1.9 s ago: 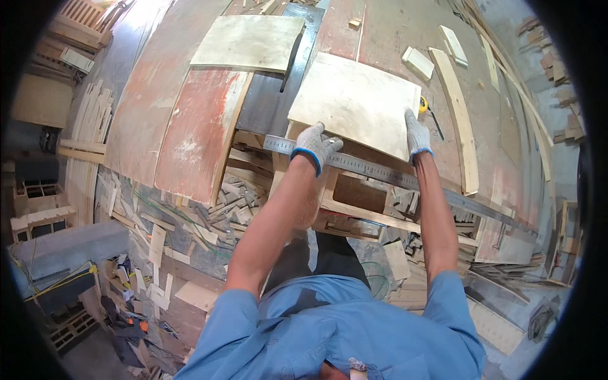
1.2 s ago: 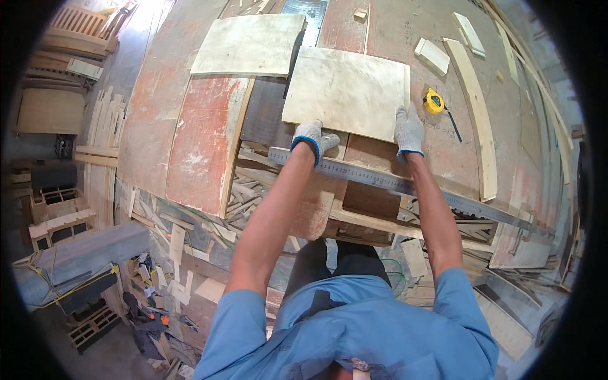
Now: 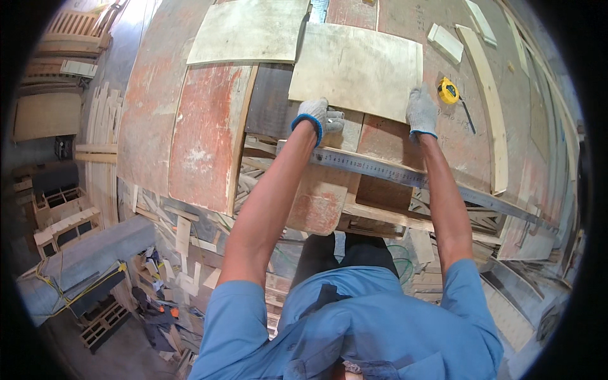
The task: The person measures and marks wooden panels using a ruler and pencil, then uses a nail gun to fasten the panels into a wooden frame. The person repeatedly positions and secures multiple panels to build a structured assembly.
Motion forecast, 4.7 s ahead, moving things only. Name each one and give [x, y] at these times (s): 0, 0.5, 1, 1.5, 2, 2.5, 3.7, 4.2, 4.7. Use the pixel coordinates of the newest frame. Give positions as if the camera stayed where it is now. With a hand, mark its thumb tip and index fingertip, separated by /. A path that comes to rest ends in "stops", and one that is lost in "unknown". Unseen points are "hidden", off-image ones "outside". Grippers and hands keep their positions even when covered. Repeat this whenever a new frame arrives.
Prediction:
pale plywood panel stack: [357, 69] [357, 61] [359, 53] [359, 50] [359, 43] [364, 48] [181, 159] stops
left hand: [325, 100]/[330, 104] [323, 90]/[330, 95] [325, 81]/[333, 85] [325, 75]/[333, 80] [326, 67]/[335, 73] [344, 67]/[337, 66] [173, 96]/[179, 99] [187, 56]/[184, 63] [182, 66]/[183, 69]
right hand: [415, 89]/[422, 84] [414, 80]/[421, 78] [416, 71]/[421, 71] [415, 67]/[421, 68] [415, 58]/[420, 58] [422, 65]/[419, 78] [340, 128]/[345, 131] [336, 131]/[340, 137] [337, 133]/[342, 137]

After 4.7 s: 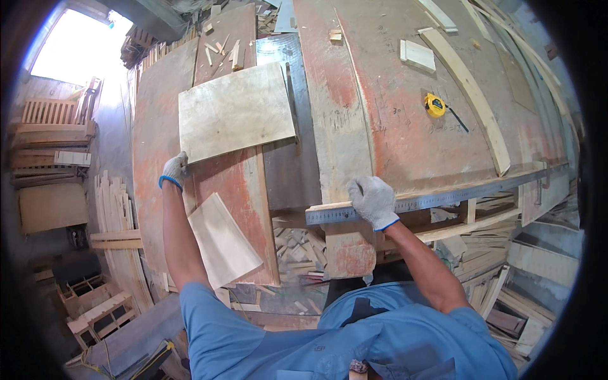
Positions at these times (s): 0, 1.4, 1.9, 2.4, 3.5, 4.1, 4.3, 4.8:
pale plywood panel stack: [236, 111] [322, 235] [362, 234] [356, 210] [360, 230] [360, 232] [354, 236] [348, 239]
sliding saw fence with steel ruler: [435, 199] [472, 198] stops
left hand: [183, 153]/[185, 156] [255, 283]/[268, 259] [347, 285]/[351, 281] [349, 267]/[352, 262] [284, 269]/[281, 255] [277, 269]/[282, 258] [263, 284]/[278, 267] [314, 270]/[319, 260]
right hand: [352, 185]/[357, 187] [386, 247]/[375, 233] [427, 158]/[422, 151] [421, 222]/[418, 213] [428, 231]/[415, 236] [416, 231]/[408, 237] [406, 243]/[399, 242] [390, 292]/[387, 294]

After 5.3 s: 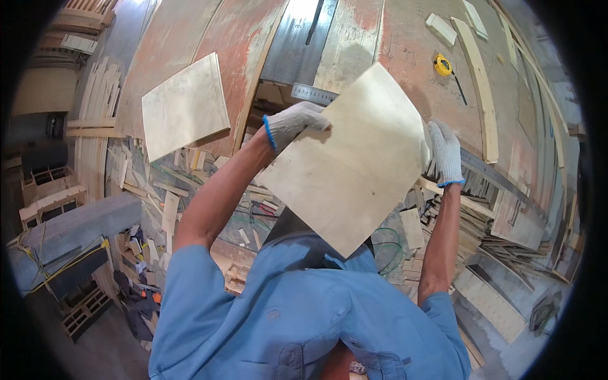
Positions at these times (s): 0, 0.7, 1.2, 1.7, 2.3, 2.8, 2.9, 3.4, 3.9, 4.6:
pale plywood panel stack: [347, 160] [389, 121] [384, 119] [376, 147] [377, 70] [367, 58] [363, 57] [364, 55] [364, 47] [366, 36]
left hand: [327, 125]/[330, 129] [335, 119]/[337, 113] [329, 103]/[345, 95] [332, 136]/[348, 125] [313, 92]/[313, 85] [354, 99]/[346, 104] [351, 98]/[342, 104] [339, 91]/[334, 91] [340, 77]/[336, 78] [340, 65]/[337, 66]
right hand: [433, 125]/[434, 121] [457, 144]/[445, 143] [468, 140]/[448, 140] [439, 141]/[425, 142] [431, 98]/[425, 102] [421, 89]/[422, 96] [417, 86]/[419, 93] [413, 83]/[418, 87] [415, 74]/[419, 79] [416, 64]/[421, 69]

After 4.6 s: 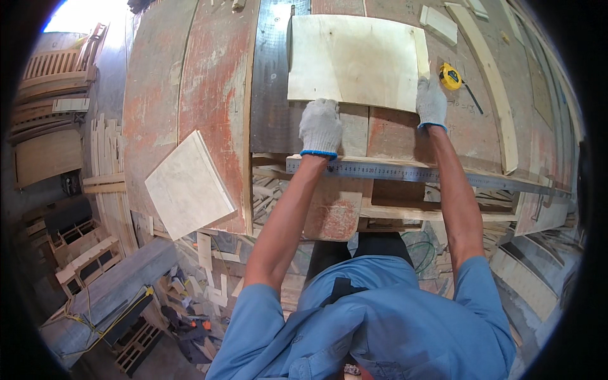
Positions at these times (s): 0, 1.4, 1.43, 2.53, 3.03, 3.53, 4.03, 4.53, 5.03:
pale plywood panel stack: [357, 60] [356, 43] [356, 43] [375, 103] [298, 134] [361, 154] [359, 166] [343, 132] [338, 126]
sliding saw fence with steel ruler: [416, 174] [416, 174] [416, 174] [416, 174] [431, 174] [420, 200] stops
left hand: [336, 109]/[333, 109] [334, 85]/[332, 86] [334, 84]/[332, 86] [367, 122]/[363, 127] [251, 172]/[245, 154] [320, 199]/[328, 178] [320, 199]/[318, 177] [255, 141]/[259, 148] [255, 135]/[257, 134]
right hand: [421, 78]/[427, 81] [418, 59]/[426, 65] [418, 59]/[425, 64] [437, 149]/[432, 149] [442, 153]/[444, 163] [463, 163]/[434, 162] [423, 175]/[415, 174] [408, 141]/[403, 143] [397, 151]/[397, 159]

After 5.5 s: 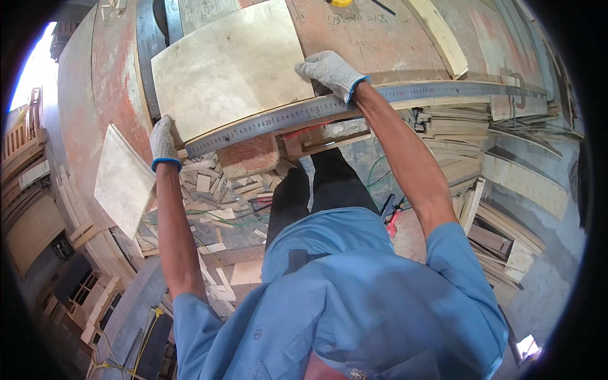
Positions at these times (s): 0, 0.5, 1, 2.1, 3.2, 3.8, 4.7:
pale plywood panel stack: [231, 71] [236, 71] [241, 67] [246, 61] [246, 62] [240, 62] [235, 63]
sliding saw fence with steel ruler: [333, 104] [333, 104] [333, 104] [333, 104] [333, 104] [349, 101] [333, 99]
left hand: [165, 117]/[172, 117] [170, 117]/[175, 116] [175, 114]/[179, 114] [219, 79]/[203, 66] [252, 24]/[240, 11] [251, 26]/[242, 12] [295, 90]/[278, 76]
right hand: [297, 68]/[306, 79] [304, 66]/[313, 77] [309, 66]/[318, 76] [311, 66]/[320, 78] [325, 69]/[325, 73] [299, 83]/[299, 84] [324, 80]/[325, 77]

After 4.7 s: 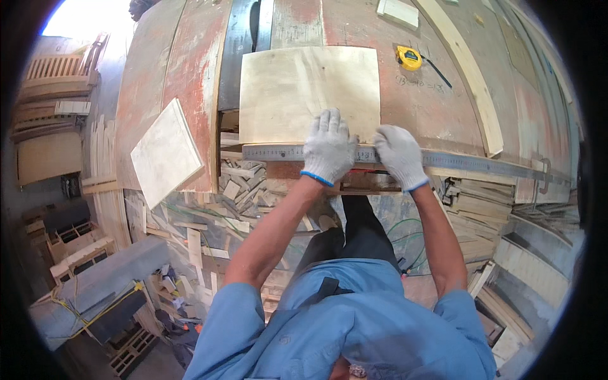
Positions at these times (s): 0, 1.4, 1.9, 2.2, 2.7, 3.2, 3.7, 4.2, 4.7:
pale plywood panel stack: [310, 95] [312, 94] [313, 94] [315, 93] [319, 91] [316, 89] [316, 81] [378, 68] [297, 235]
sliding saw fence with steel ruler: [382, 155] [374, 153] [376, 152] [378, 151] [381, 147] [393, 154] [392, 153] [402, 168] [420, 164]
left hand: [352, 137]/[342, 120] [349, 135]/[344, 125] [350, 130]/[343, 124] [350, 128]/[343, 125] [348, 126]/[343, 123] [350, 128]/[344, 127] [353, 132]/[344, 136] [351, 172]/[344, 150] [279, 268]/[284, 257]
right hand: [379, 135]/[380, 133] [412, 135]/[413, 131] [413, 132]/[414, 129] [414, 131]/[414, 126] [414, 125]/[415, 125] [376, 80]/[383, 75] [356, 30]/[373, 33] [471, 31]/[469, 43] [407, 153]/[411, 151]

